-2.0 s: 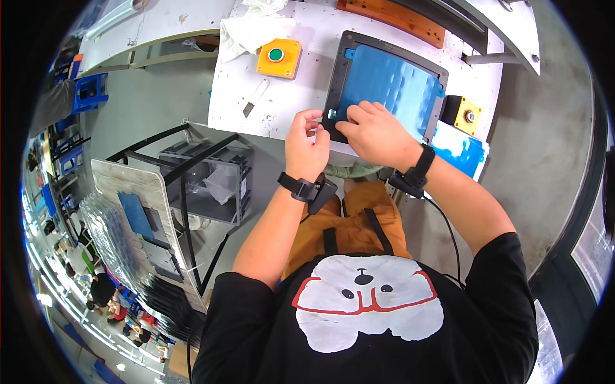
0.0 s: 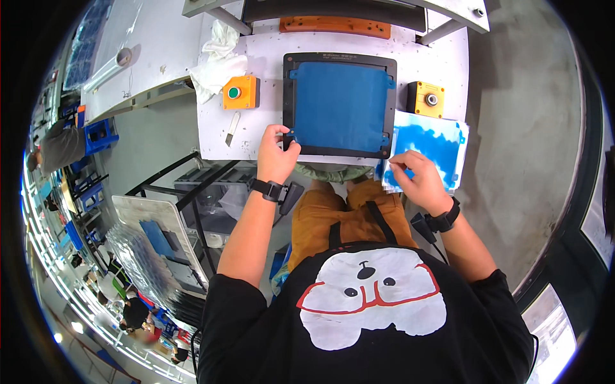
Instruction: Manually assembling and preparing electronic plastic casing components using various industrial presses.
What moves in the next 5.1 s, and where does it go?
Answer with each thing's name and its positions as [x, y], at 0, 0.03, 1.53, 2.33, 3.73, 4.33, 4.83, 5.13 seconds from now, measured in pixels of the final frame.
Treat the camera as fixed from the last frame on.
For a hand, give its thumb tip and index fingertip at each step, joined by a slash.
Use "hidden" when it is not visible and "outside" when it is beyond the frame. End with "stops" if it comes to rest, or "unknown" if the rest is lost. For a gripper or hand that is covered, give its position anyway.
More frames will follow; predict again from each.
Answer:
left hand: [293, 140]/[284, 130] [292, 140]/[284, 130] [294, 76]/[280, 62] [288, 77]/[277, 59] [273, 184]/[270, 179] [207, 256]/[206, 260] [199, 261]/[200, 262] [207, 270]/[206, 271]
right hand: [395, 168]/[394, 163] [396, 166]/[394, 161] [391, 81]/[398, 72] [392, 82]/[393, 81] [388, 153]/[391, 151] [254, 198]/[256, 191] [213, 237]/[214, 231] [224, 231]/[228, 225]

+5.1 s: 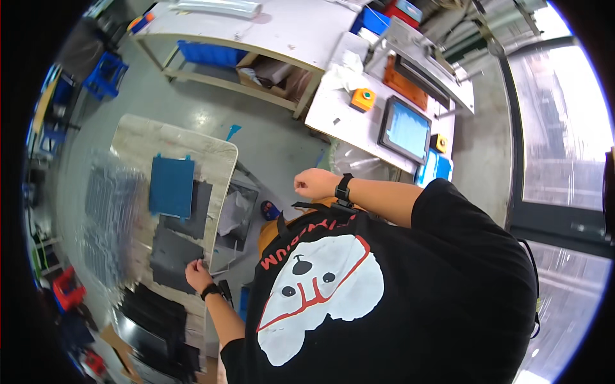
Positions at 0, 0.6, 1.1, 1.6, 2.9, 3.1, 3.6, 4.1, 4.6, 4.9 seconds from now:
dark gray ribbed sheet: [176, 257] [137, 237] [315, 139] [426, 130] [411, 130] [410, 131] [409, 130] [415, 130] [407, 131] [405, 133]
left hand: [199, 261]/[195, 262] [141, 286]/[133, 278] [249, 138]/[254, 138] [378, 106]/[378, 115] [384, 135]/[383, 132] [385, 136]/[384, 132] [384, 136]/[384, 131] [400, 146]/[411, 123] [396, 152]/[403, 125] [394, 153]/[402, 126]
right hand: [300, 190]/[301, 188] [297, 177]/[295, 178] [363, 135]/[351, 126] [439, 145]/[434, 136] [420, 149]/[421, 144] [419, 149]/[420, 144] [418, 150]/[420, 143] [412, 145]/[419, 126] [401, 142]/[409, 127] [399, 144]/[407, 128]

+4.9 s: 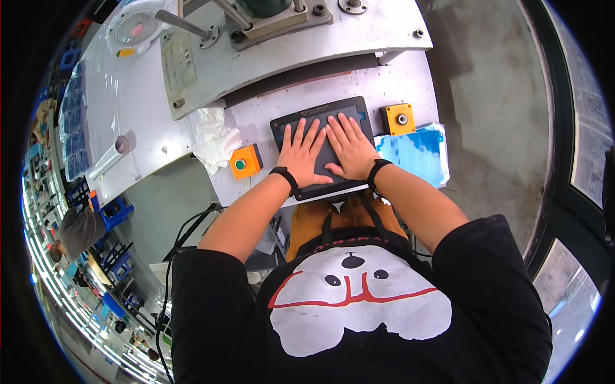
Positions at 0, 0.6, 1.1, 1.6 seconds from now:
black plastic casing with blue adhesive film: [324, 148] [324, 148] [324, 148] [314, 156]
left hand: [329, 179]/[322, 129] [260, 216]/[255, 213] [274, 253]/[274, 254] [288, 226]/[285, 206]
right hand: [329, 165]/[330, 127] [330, 171]/[330, 160] [305, 161]/[313, 157] [308, 224]/[326, 224]

